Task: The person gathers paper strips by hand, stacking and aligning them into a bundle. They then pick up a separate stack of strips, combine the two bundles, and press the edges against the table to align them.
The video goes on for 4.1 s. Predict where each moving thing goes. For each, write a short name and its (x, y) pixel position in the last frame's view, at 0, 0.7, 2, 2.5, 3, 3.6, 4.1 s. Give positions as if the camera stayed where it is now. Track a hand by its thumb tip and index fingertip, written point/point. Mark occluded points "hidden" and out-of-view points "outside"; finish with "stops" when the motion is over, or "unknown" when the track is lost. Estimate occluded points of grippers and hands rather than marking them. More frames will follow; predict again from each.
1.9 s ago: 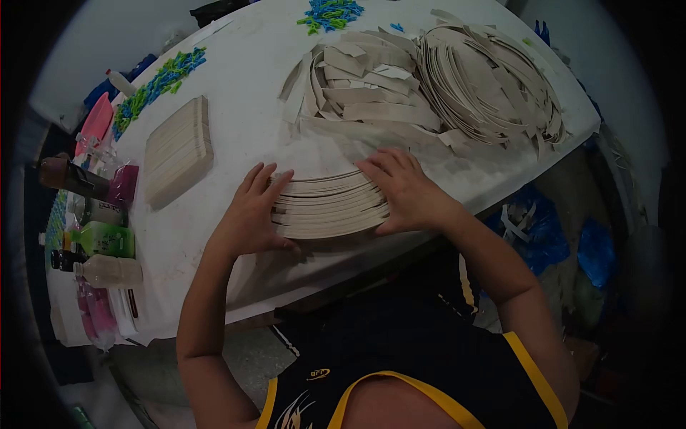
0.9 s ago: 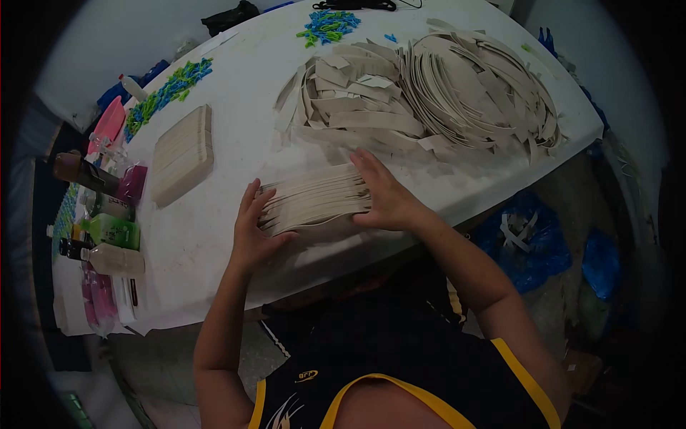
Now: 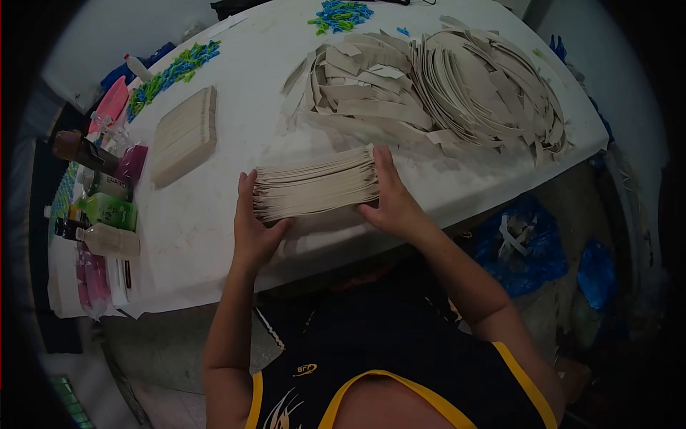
single beige paper strip: hidden hidden (329, 162) (307, 75) hidden hidden hidden
right hand: (356, 207)/(378, 147) (359, 205)/(375, 141) (359, 143)/(360, 136) (299, 54)/(297, 46) (277, 158)/(284, 153) (378, 184)/(368, 160) (381, 198)/(371, 166)

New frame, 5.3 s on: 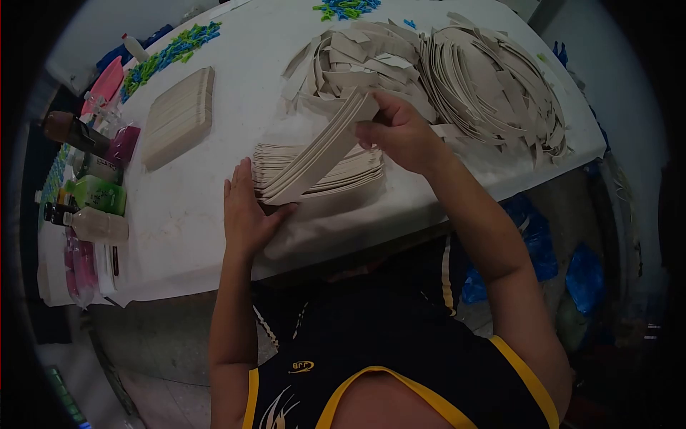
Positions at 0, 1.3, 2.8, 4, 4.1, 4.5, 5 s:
left hand: (291, 206)/(246, 160) (283, 215)/(261, 139) (296, 213)/(270, 149) (287, 211)/(257, 154) (284, 212)/(253, 153) (288, 210)/(262, 148) (255, 171)/(271, 199)
right hand: (356, 131)/(345, 114) (361, 193)/(338, 130) (353, 199)/(366, 131) (352, 198)/(362, 135) (356, 198)/(364, 135) (357, 194)/(359, 134) (359, 151)/(366, 163)

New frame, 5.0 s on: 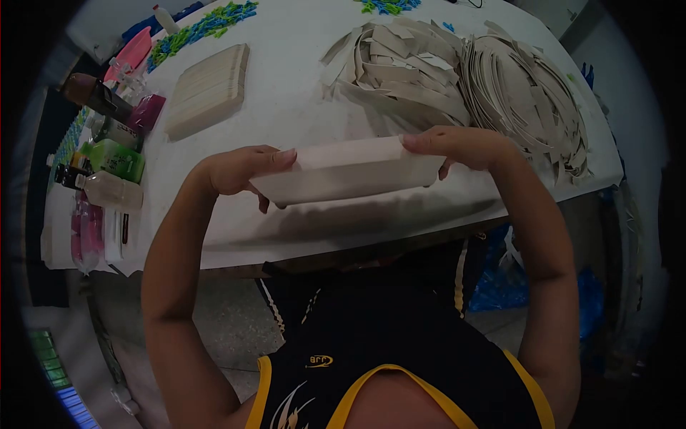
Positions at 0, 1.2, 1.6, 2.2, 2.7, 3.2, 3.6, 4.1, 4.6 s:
curved bundle of beige paper strips: (348, 172) (336, 185) (337, 192) (252, 234) (182, 326) (171, 333) (171, 327) (183, 314) (188, 319)
left hand: (293, 150)/(303, 181) (279, 149)/(301, 192) (284, 155)/(302, 196) (164, 236)/(204, 241) (157, 344)/(161, 352) (157, 336)/(157, 348) (127, 346)/(145, 338) (130, 336)/(151, 327) (148, 341)/(159, 326)
right hand: (401, 144)/(401, 157) (373, 136)/(376, 180) (376, 142)/(378, 184) (274, 202)/(303, 215) (185, 314)/(193, 302) (171, 309)/(176, 297) (180, 288)/(191, 273) (192, 287)/(212, 291) (205, 322)/(220, 302)

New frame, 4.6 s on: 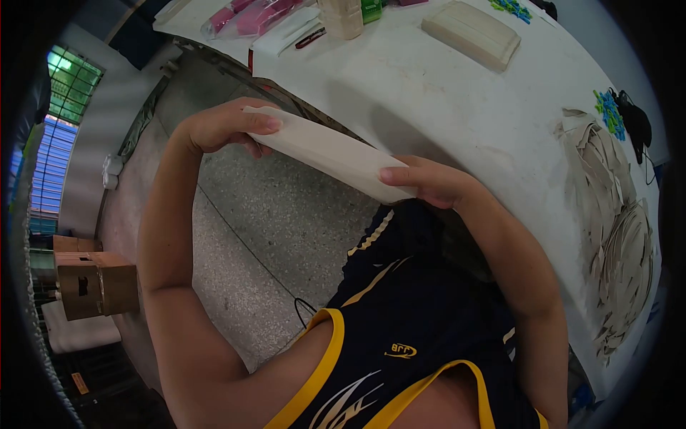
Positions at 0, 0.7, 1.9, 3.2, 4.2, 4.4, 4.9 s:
curved bundle of beige paper strips: (330, 153) (310, 177) (535, 187) (525, 178) stops
left hand: (275, 125)/(288, 129) (282, 200)/(319, 134) (500, 184)/(528, 142) (467, 50)/(464, 47) (464, 48)/(461, 46) (464, 47)/(462, 46) (463, 39)/(460, 40)
right hand: (376, 171)/(368, 172) (331, 198)/(344, 205) (543, 233)/(564, 184) (472, 56)/(487, 32) stops

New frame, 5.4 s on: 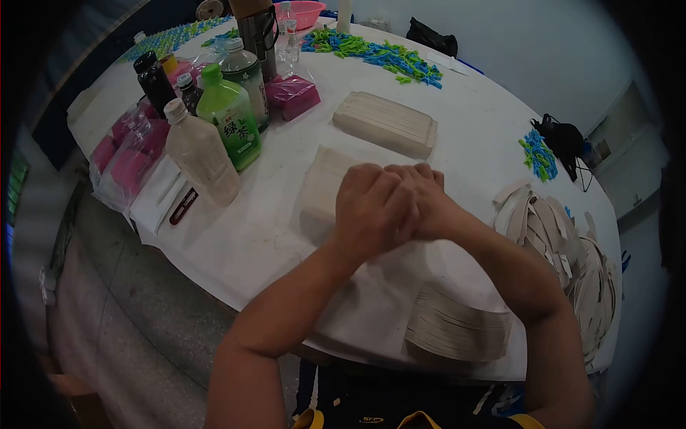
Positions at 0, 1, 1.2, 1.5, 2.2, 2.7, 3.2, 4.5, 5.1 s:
thick stack of beige paper strips: (359, 202) (367, 229) (368, 229) (368, 230) (365, 229) (371, 232) (369, 237) stops
slimmer stack of beige paper strips: (385, 123) (382, 123) (382, 123) (382, 122) (383, 126) (526, 149) (501, 252) (323, 368) (303, 384)
left hand: (405, 196)/(406, 186) (413, 214)/(394, 210) (413, 214)/(394, 211) (413, 215)/(394, 210) (412, 214)/(393, 211) (420, 210)/(402, 204) (382, 191)/(405, 197) (229, 347)/(244, 297) (227, 353)/(238, 321)
right hand: (383, 225)/(388, 171) (395, 147)/(397, 104) (397, 148)/(396, 101) (398, 149)/(398, 103) (395, 146)/(402, 112) (578, 179)/(505, 153) (551, 313)/(488, 285) (362, 406)/(327, 349) outside/(299, 372)

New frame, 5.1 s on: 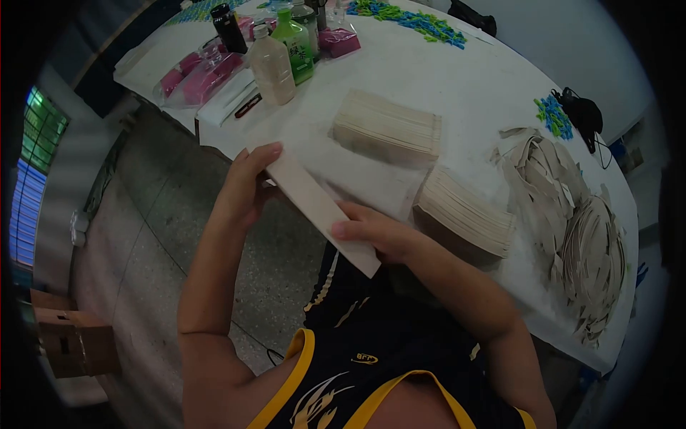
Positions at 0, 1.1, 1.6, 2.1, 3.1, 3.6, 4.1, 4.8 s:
slimmer stack of beige paper strips: (320, 209) (289, 231) (296, 230) (283, 238) (231, 192) (306, 202) (303, 203) (319, 196)
left hand: (275, 143)/(284, 145) (276, 208)/(275, 174) (215, 194)/(219, 198) (234, 191)/(260, 192) (245, 187)/(205, 141) (282, 172)/(288, 120) (271, 158)/(283, 125) (311, 203)/(327, 185)
right hand: (330, 228)/(320, 209) (294, 247)/(292, 253) (303, 239)/(304, 244) (300, 265)/(302, 235) (317, 242)/(320, 207) (316, 273)/(332, 188) (307, 266)/(332, 194) unknown

